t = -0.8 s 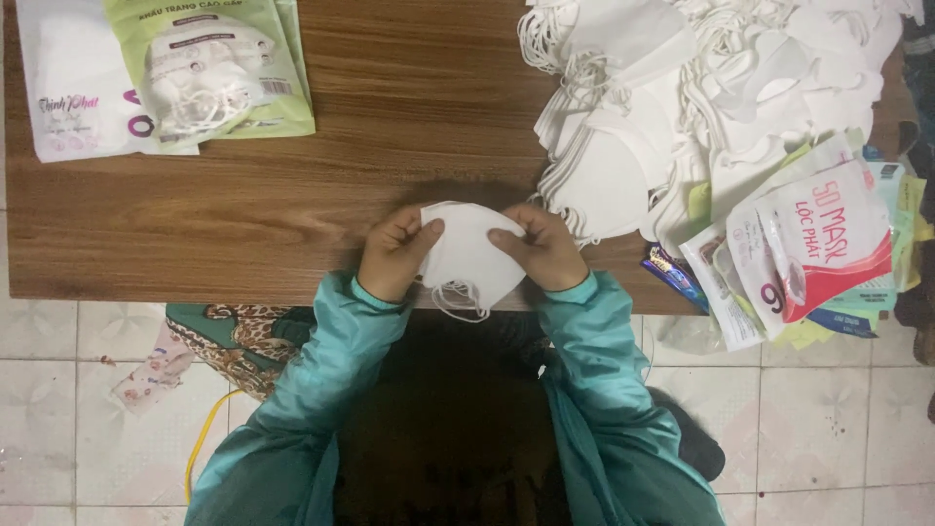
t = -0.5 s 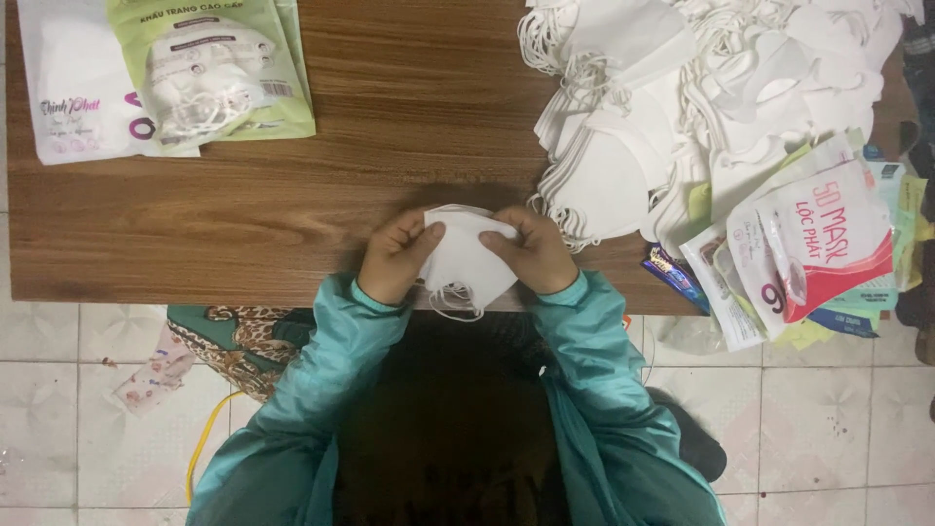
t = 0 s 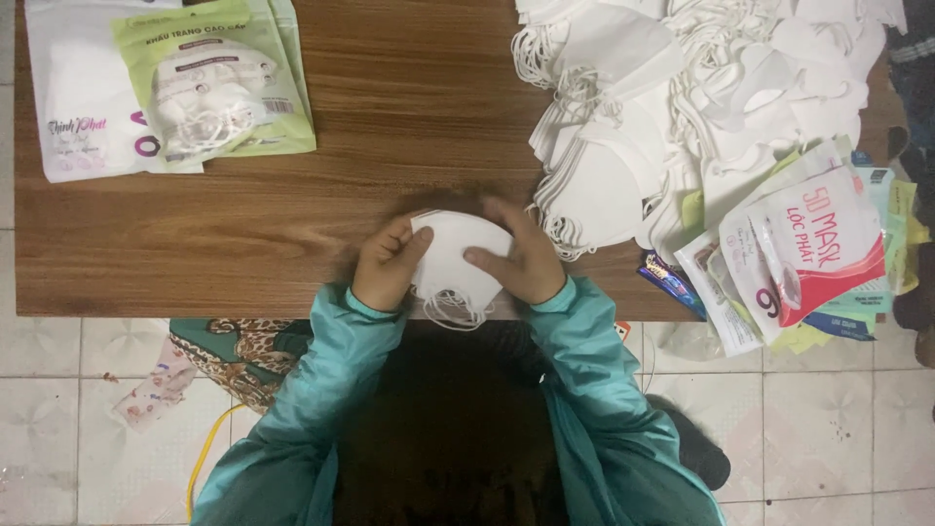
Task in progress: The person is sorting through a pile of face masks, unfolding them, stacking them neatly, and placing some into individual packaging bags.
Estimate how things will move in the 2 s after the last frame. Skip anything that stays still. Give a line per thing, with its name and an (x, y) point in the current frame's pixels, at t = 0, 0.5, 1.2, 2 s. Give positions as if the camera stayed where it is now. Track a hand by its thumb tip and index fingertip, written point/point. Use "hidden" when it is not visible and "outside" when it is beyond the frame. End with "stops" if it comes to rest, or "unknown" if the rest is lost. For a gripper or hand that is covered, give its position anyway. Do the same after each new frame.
single white face mask: (598, 196) (598, 196) (583, 195) (487, 261)
left hand: (428, 231)/(435, 217) (447, 250)/(457, 236) (440, 241)/(443, 230) (438, 241)/(446, 234)
right hand: (462, 256)/(487, 205) (510, 224)/(520, 216) (596, 200)/(629, 185) (511, 232)/(512, 221)

